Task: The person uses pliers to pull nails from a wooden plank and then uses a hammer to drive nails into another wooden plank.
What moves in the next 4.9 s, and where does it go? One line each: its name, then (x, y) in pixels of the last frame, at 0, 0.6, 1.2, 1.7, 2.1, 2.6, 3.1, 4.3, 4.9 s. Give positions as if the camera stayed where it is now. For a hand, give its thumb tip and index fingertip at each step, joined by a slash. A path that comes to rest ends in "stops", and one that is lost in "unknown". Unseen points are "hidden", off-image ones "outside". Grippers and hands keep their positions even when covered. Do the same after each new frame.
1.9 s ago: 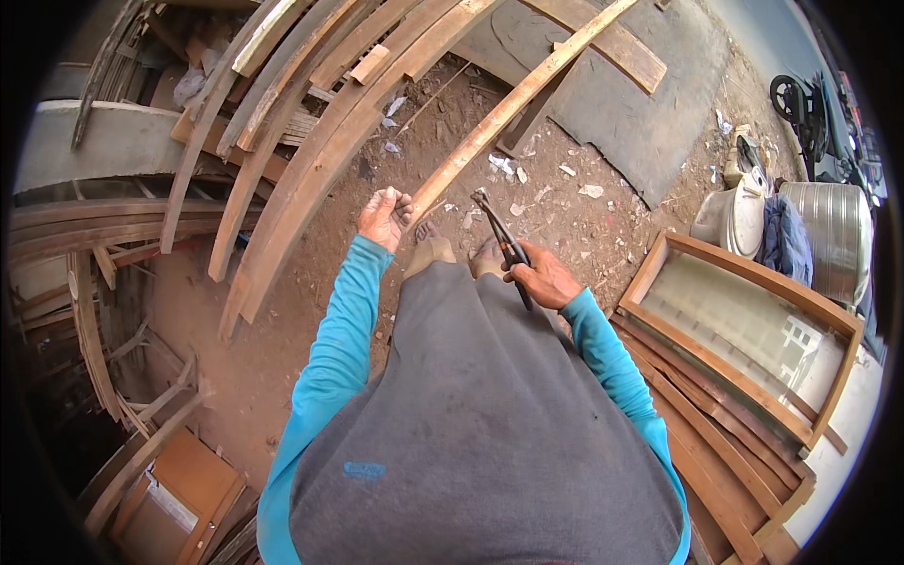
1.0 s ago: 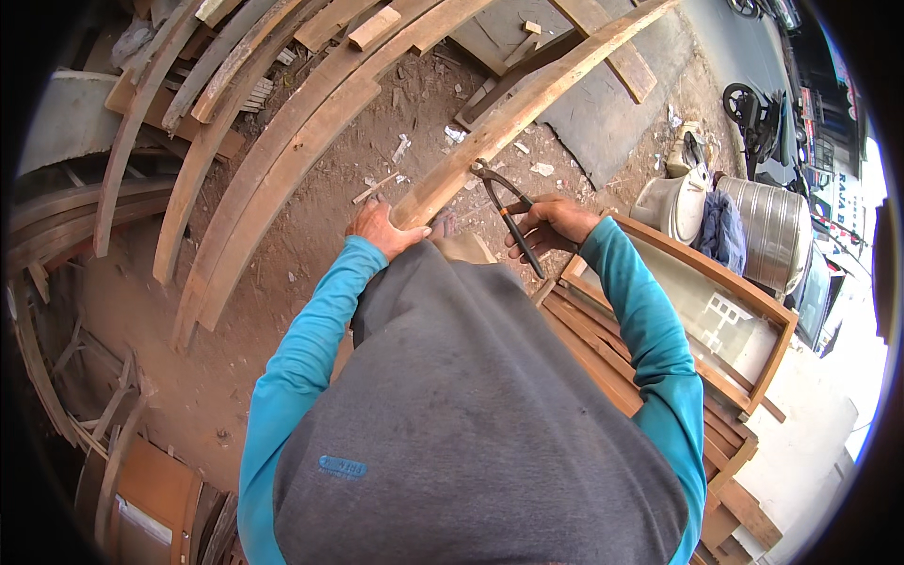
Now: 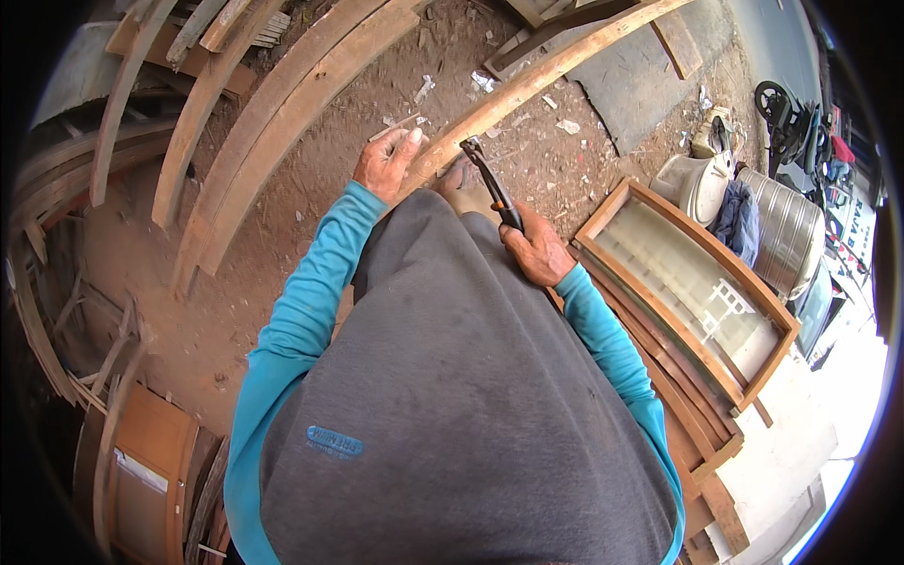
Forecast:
black metal pincer pliers: (493, 185) (472, 189) (467, 213) (545, 167) (559, 163) (506, 157) (519, 168) (605, 96) (561, 96)
long narrow wooden plank: (500, 103) (485, 114) (488, 116) (522, 92) (526, 90) (527, 83) (557, 74) (583, 43) (574, 53)
left hand: (421, 144)/(413, 139) (389, 127)/(401, 129) (376, 146)/(390, 144) (445, 182)/(405, 147) (453, 181)/(411, 151) (445, 173)/(402, 149) (494, 113)/(492, 121) (495, 135)/(457, 110) (497, 130)/(463, 113)
right hand: (511, 227)/(510, 208) (494, 231)/(489, 205) (485, 249)/(478, 224) (555, 189)/(539, 175) (577, 172)/(557, 168) (488, 190)/(490, 173) (539, 213)/(535, 173) (627, 95)/(598, 100) (571, 126)/(567, 120)

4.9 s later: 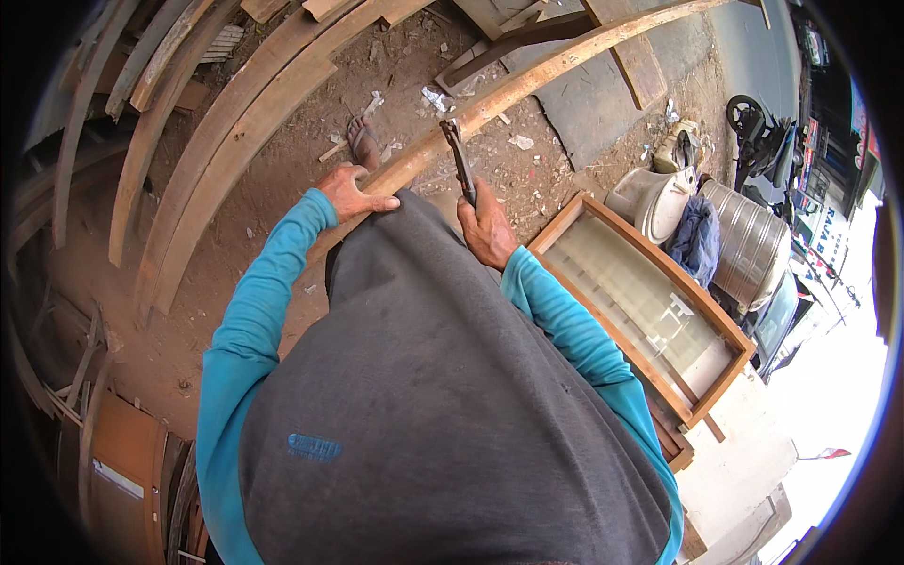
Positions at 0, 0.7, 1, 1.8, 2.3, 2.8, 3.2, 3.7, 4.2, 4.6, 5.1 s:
black metal pincer pliers: (462, 165) (493, 203) (511, 171) (498, 172) (473, 185) (494, 178) (514, 157) (496, 152) (472, 162) (543, 193) (561, 169)
long narrow wooden plank: (492, 105) (506, 102) (500, 88) (496, 85) (509, 87) (504, 83) (494, 85) (499, 81) (516, 66) (574, 81) (555, 88)
left hand: (394, 203)/(369, 175) (393, 116)/(398, 120) (390, 151)/(373, 135) (387, 182)/(365, 159) (446, 143)/(435, 134) (410, 113)/(418, 120) (366, 134)/(374, 136) (402, 185)/(374, 154) (444, 105)/(437, 109) (479, 123)/(479, 128) (430, 150)/(403, 143)
right hand: (467, 203)/(469, 190) (506, 240)/(488, 208) (524, 184)/(509, 172) (494, 185)/(485, 183) (485, 225)/(486, 202) (513, 199)/(496, 189) (535, 163)/(514, 154) (492, 158)/(483, 168) (485, 197)/(486, 167) (556, 220)/(541, 195) (576, 187)/(552, 170)

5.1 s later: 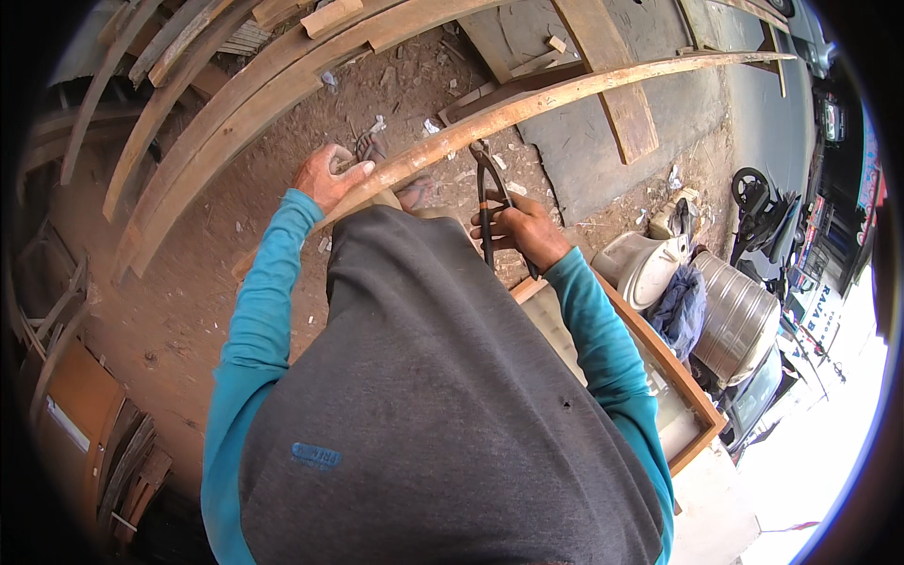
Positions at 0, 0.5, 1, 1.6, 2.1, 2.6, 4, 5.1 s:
black metal pincer pliers: (492, 196) (493, 187) (467, 169) (513, 190) (586, 210) (584, 129) (533, 127) (581, 123)
long narrow wooden plank: (503, 114) (489, 107) (496, 100) (562, 96) (615, 101) (576, 74) (588, 51) (574, 64)
left hand: (365, 168)/(345, 160) (367, 207)/(342, 175) (365, 194)/(336, 172) (502, 129)/(489, 143) (545, 130)/(546, 133) (460, 141)/(419, 111) (519, 68)/(506, 87) (463, 109)/(427, 100)
right hand: (503, 216)/(485, 198) (511, 191)/(489, 184) (460, 191)/(456, 194) (524, 229)/(524, 202) (600, 232)/(584, 222) (596, 140)/(578, 144) (551, 163)/(551, 138) (599, 126)/(574, 126)

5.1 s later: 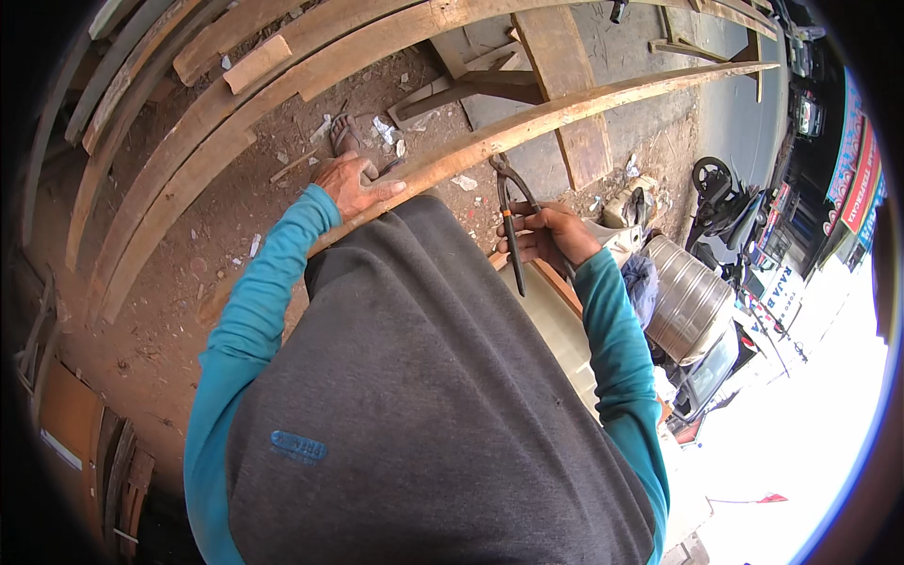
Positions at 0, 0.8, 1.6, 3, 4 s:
black metal pincer pliers: (516, 212) (547, 219) (502, 207) (534, 188) (508, 178)
left hand: (396, 195)/(362, 170) (417, 217)/(393, 192) (411, 206)/(389, 176) (387, 142)/(394, 146) (426, 185)/(386, 171)
right hand: (533, 221)/(509, 211) (569, 225)/(535, 222) (496, 220)/(489, 229) (555, 196)/(532, 191) (505, 204)/(499, 205)

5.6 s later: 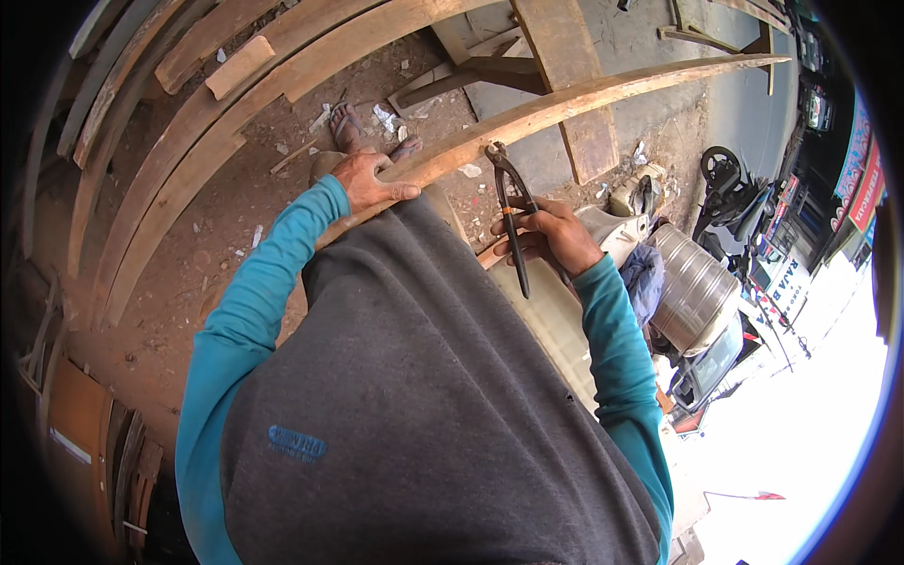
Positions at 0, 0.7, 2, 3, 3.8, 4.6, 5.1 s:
black metal pincer pliers: (514, 206) (441, 192) (639, 191) (592, 191) (573, 183) (638, 183) (611, 186)
long narrow wooden plank: (530, 119) (515, 119) (655, 111) (572, 115) (564, 108) (592, 108) (591, 115)
left hand: (408, 195)/(384, 167) (403, 201)/(371, 178) (698, 91)/(694, 50) (473, 180)/(475, 139) (471, 175)/(463, 136) (479, 180)/(476, 141) (480, 185)/(486, 140)
right hand: (530, 221)/(509, 204) (438, 222)/(444, 196) (645, 214)/(634, 200) (599, 212)/(582, 205) (569, 197)/(560, 197) (642, 199)/(630, 169) (626, 200)/(602, 179)

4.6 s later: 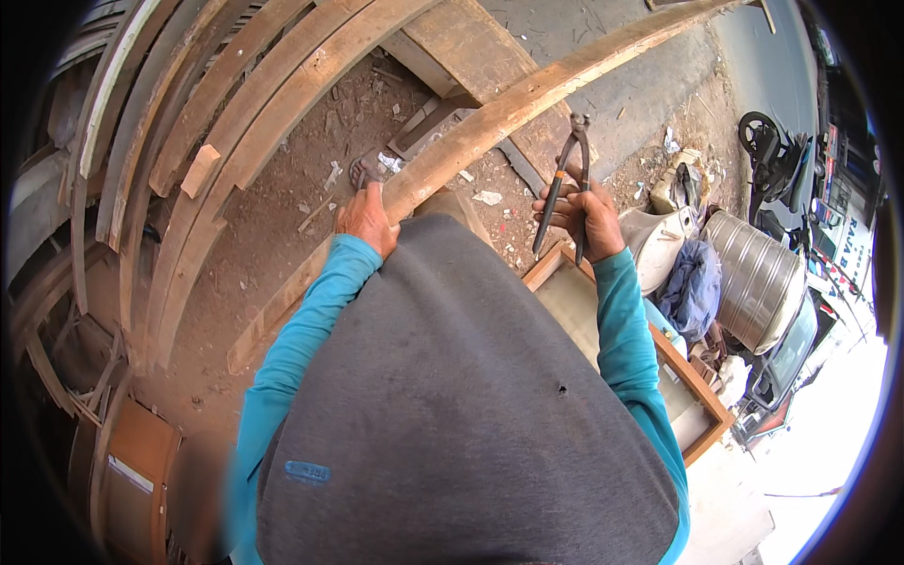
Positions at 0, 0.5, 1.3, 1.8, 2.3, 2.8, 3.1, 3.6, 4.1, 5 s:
black metal pincer pliers: (571, 181) (536, 195) (552, 190) (522, 198) (458, 183) (525, 203) (529, 207) (482, 201) (617, 164) (587, 172)
long narrow wooden plank: (508, 110) (510, 118) (500, 119) (502, 118) (488, 120) (504, 117) (502, 127) (499, 120) (521, 99) (541, 99)
left hand: (393, 225)/(378, 190) (397, 229)/(382, 188) (390, 228)/(375, 198) (392, 227)/(378, 188) (384, 220)/(371, 190) (392, 226)/(379, 195) (395, 234)/(382, 198) (390, 225)/(379, 191) (391, 223)/(385, 187) (416, 222)/(400, 183)
right hand: (573, 200)/(561, 167) (554, 207)/(529, 189) (555, 206)/(543, 180) (533, 210)/(517, 197) (451, 203)/(452, 188) (532, 217)/(514, 198) (541, 210)/(521, 198) (469, 197)/(465, 198) (619, 170)/(604, 142) (607, 175)/(577, 161)

